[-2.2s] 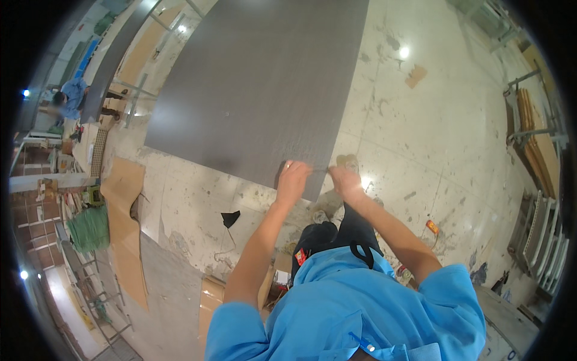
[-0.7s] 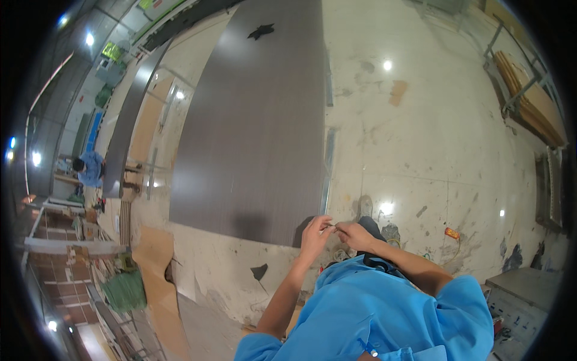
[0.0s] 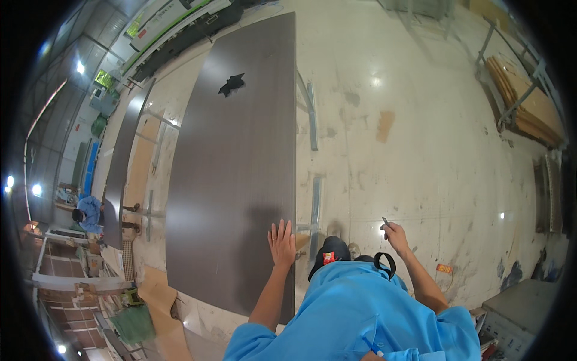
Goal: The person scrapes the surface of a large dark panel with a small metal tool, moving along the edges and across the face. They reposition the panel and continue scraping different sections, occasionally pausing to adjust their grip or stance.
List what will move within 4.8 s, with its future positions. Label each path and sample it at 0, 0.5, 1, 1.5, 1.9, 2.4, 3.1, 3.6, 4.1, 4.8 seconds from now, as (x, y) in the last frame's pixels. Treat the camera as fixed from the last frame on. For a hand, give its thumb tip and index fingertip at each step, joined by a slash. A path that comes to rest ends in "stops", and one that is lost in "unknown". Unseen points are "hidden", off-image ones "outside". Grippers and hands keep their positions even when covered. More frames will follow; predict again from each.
small metal scraper blade: (386, 222) (371, 154) (376, 96) (313, 30) (296, 16) (295, 39) (296, 36) (296, 18) (297, 33) (298, 22)
left hand: (293, 235)/(288, 221) (297, 146)/(293, 135) (298, 83)/(296, 77) (288, 43)/(284, 40) (271, 42)/(264, 42) unknown
right hand: (382, 226)/(380, 230) (369, 156)/(370, 162) (371, 97)/(371, 99) (312, 32)/(314, 33) (297, 18)/(297, 18) (301, 38)/(295, 38) (301, 34)/(296, 35) (297, 18)/(296, 19) (301, 33)/(296, 34) (299, 23)/(296, 22)

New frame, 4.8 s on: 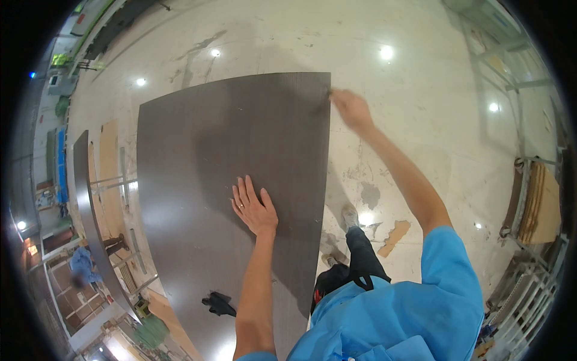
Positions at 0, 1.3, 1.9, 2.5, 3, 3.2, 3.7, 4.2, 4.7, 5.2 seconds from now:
small metal scraper blade: (330, 94) (313, 266) (311, 280) (307, 300) (305, 307) (312, 273) (305, 323) (303, 327) (309, 294) (305, 322)
left hand: (263, 190)/(247, 177) (273, 277)/(266, 269) (238, 266)/(227, 262) (263, 330)/(254, 328) (261, 339)/(250, 337) (261, 336)/(250, 333) (262, 340)/(251, 335) (258, 344)/(247, 342) unknown
right hand: (332, 102)/(326, 94) (327, 261)/(311, 253) (324, 275)/(309, 267) (315, 295)/(304, 288) (313, 307)/(303, 302) (319, 281)/(309, 274) (314, 320)/(303, 316) (307, 327)/(299, 324) (311, 300)/(309, 293) (310, 327)/(302, 325)

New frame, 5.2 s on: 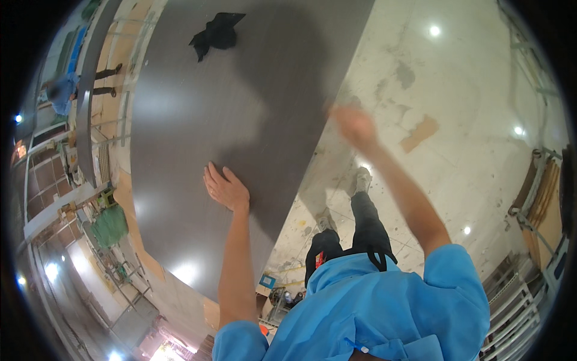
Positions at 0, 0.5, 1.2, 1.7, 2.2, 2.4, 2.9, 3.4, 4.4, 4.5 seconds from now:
small metal scraper blade: (329, 107) (298, 183) (313, 140) (275, 234) (274, 236) (283, 216) (267, 255) (267, 256) (269, 257) (266, 264)
left hand: (225, 167)/(209, 163) (227, 162)/(210, 158) (216, 237)/(205, 229) (217, 249)/(206, 240) (218, 251)/(206, 241) (217, 251)/(206, 242) (217, 252)/(206, 242) (216, 247)/(205, 239) stops
right hand: (332, 125)/(321, 115) (311, 186)/(297, 177) (316, 155)/(310, 144) (285, 236)/(277, 228) (283, 242)/(274, 234) (287, 224)/(280, 216) (275, 260)/(267, 252) (273, 261)/(266, 254) (273, 257)/(266, 252) (269, 266)/(262, 264)

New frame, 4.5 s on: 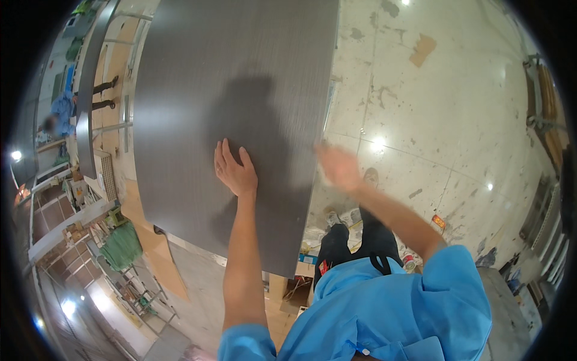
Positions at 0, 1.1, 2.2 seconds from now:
small metal scraper blade: (319, 147) (304, 207) (330, 129)
left hand: (242, 148)/(224, 140) (243, 224)/(229, 212) (242, 224)/(229, 213)
right hand: (323, 157)/(313, 141) (317, 215)/(305, 205) (332, 137)/(332, 129)

